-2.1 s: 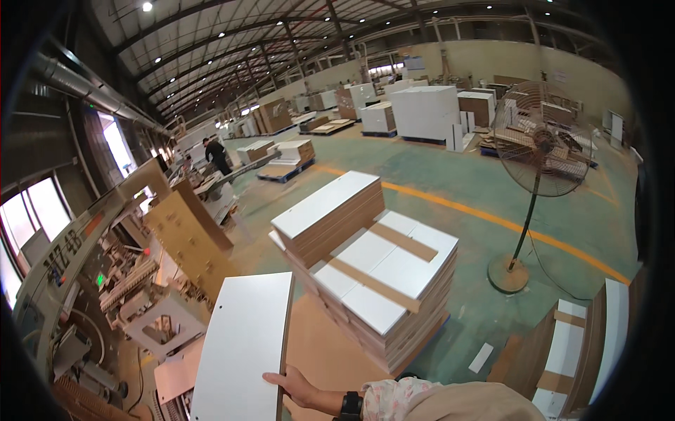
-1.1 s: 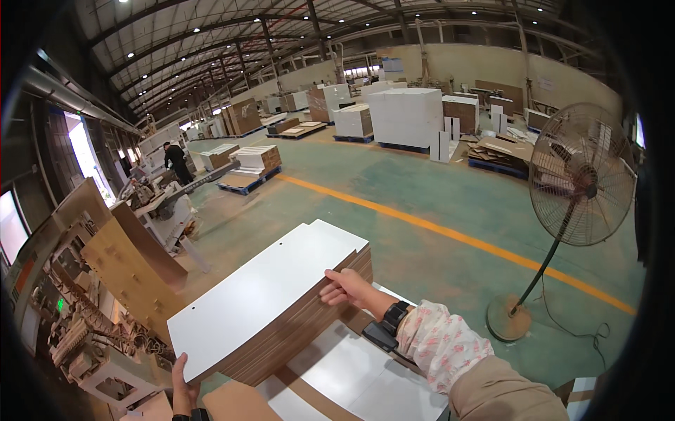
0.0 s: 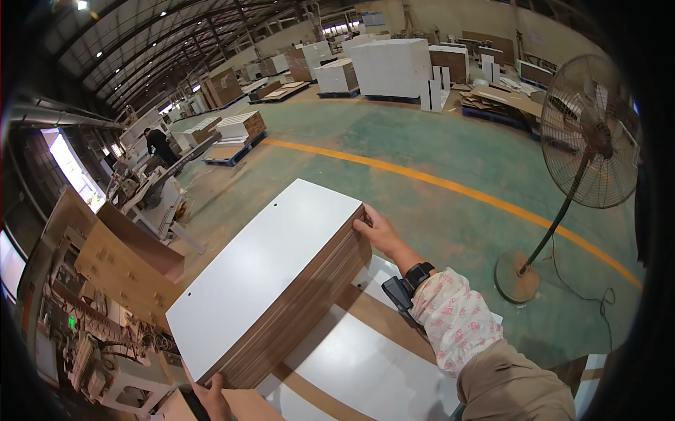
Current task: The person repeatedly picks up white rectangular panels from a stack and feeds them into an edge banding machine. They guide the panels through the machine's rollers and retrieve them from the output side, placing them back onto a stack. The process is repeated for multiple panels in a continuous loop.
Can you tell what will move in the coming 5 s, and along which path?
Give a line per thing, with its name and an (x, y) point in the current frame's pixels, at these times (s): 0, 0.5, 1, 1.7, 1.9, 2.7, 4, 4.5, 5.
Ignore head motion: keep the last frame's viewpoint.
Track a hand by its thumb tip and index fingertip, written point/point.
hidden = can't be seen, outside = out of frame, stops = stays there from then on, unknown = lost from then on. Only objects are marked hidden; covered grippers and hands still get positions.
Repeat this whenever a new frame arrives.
white rectangular panels: (269, 272) (264, 271) (250, 263) hidden hidden hidden hidden hidden hidden
left hand: (220, 373)/(192, 362) (220, 374)/(199, 364) (217, 385)/(191, 377) outside unknown
right hand: (354, 223)/(357, 204) (351, 228)/(358, 206) (399, 261)/(407, 231) unknown

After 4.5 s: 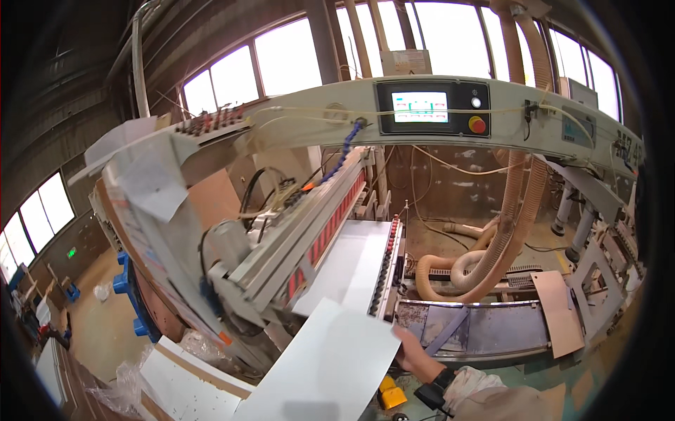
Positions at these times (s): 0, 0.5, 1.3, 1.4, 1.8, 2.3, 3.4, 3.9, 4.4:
white rectangular panels: (322, 370) (350, 288) (349, 264) (347, 264) (349, 266) (350, 269) (350, 269) (350, 269) (359, 261)
left hand: outside (327, 364)/(324, 367) (330, 330)/(333, 330) (326, 326)/(326, 324) (332, 329)/(324, 324) (327, 365)/(331, 362) (362, 374)/(365, 371) (360, 349)/(360, 341) (370, 280)/(354, 275)
right hand: (392, 328)/(381, 331) (377, 283)/(390, 281) (375, 263)/(383, 263) (372, 268)/(381, 266) (372, 275)/(380, 269) unknown

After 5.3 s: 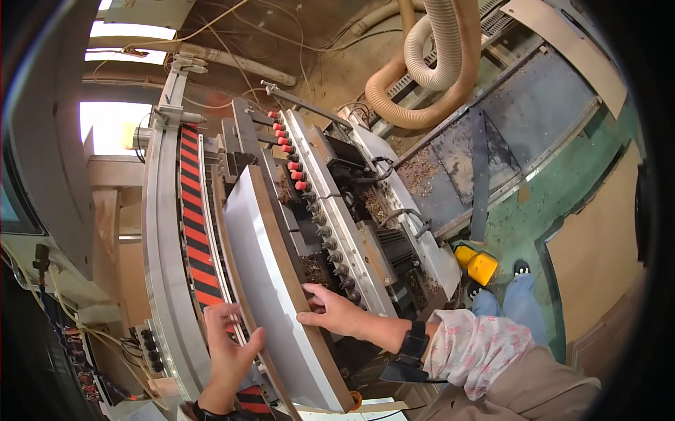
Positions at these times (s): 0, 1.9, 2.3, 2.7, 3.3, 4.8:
left hand: (258, 330)/(237, 311) outside/(563, 396) unknown

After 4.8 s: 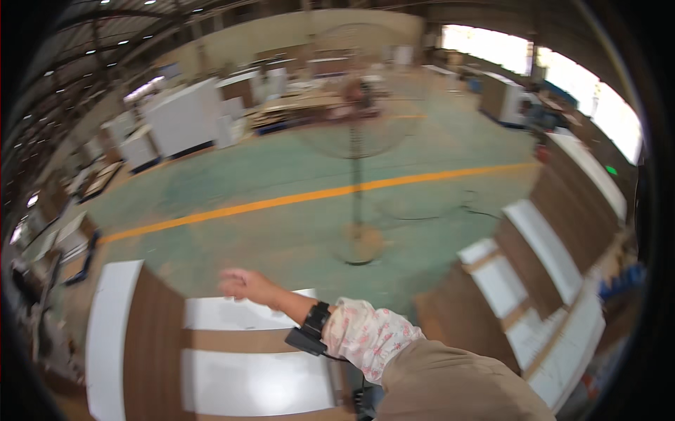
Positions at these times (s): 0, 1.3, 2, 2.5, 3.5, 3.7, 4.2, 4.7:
white rectangular panels: (585, 174) (585, 174) (590, 181) (595, 193) hidden hidden hidden hidden
left hand: outside (528, 145)/(520, 145) (539, 143)/(533, 139) (545, 152)/(545, 156) (575, 344)/(571, 335) (567, 405)/(563, 397) unknown
right hand: (231, 288)/(229, 273) (612, 232)/(616, 232) (615, 234)/(622, 232) (626, 240)/(623, 243) unknown

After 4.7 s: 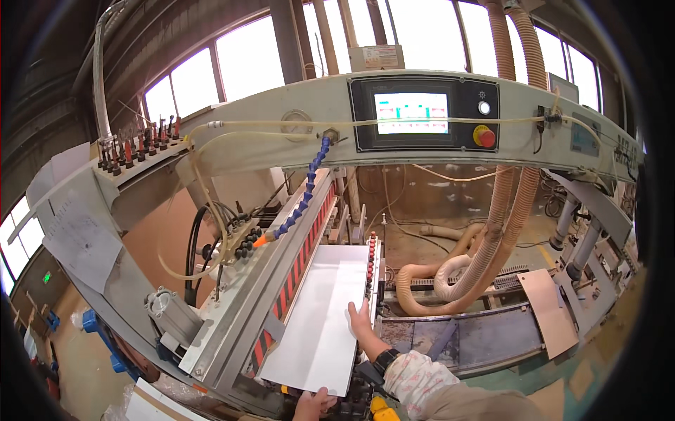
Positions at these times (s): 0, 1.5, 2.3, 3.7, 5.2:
white rectangular panels: (320, 318) (322, 315) (331, 314) (331, 314) (350, 305)
left hand: (324, 388)/(328, 394) outside outside (385, 415)/(381, 409) (333, 290)/(337, 275)
right hand: (350, 306)/(365, 299) (358, 311)/(364, 304) (384, 308)/(379, 308) (437, 321)/(432, 323) (353, 323)/(347, 318)

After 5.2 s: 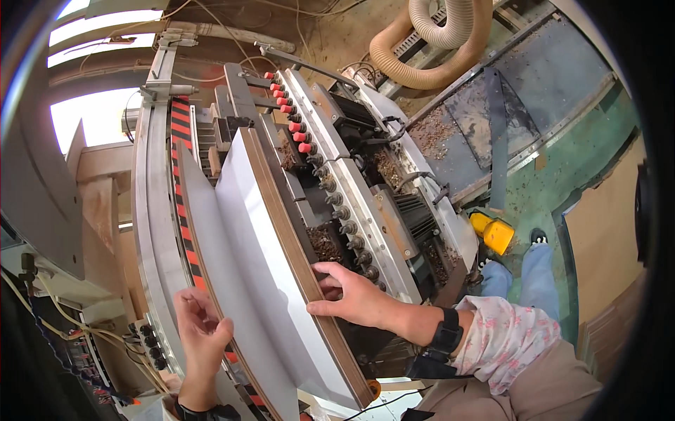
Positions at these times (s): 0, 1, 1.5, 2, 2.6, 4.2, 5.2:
white rectangular panels: (290, 268) (287, 268) (448, 148) hidden hidden hidden hidden
single white panel: (230, 295) (230, 280) hidden hidden hidden hidden hidden
left hand: (226, 320)/(207, 297) (256, 314)/(248, 312) (287, 284)/(286, 267) (476, 304)/(475, 288) unknown
right hand: (309, 309)/(316, 268) (280, 277)/(304, 259) (461, 277)/(452, 234) unknown

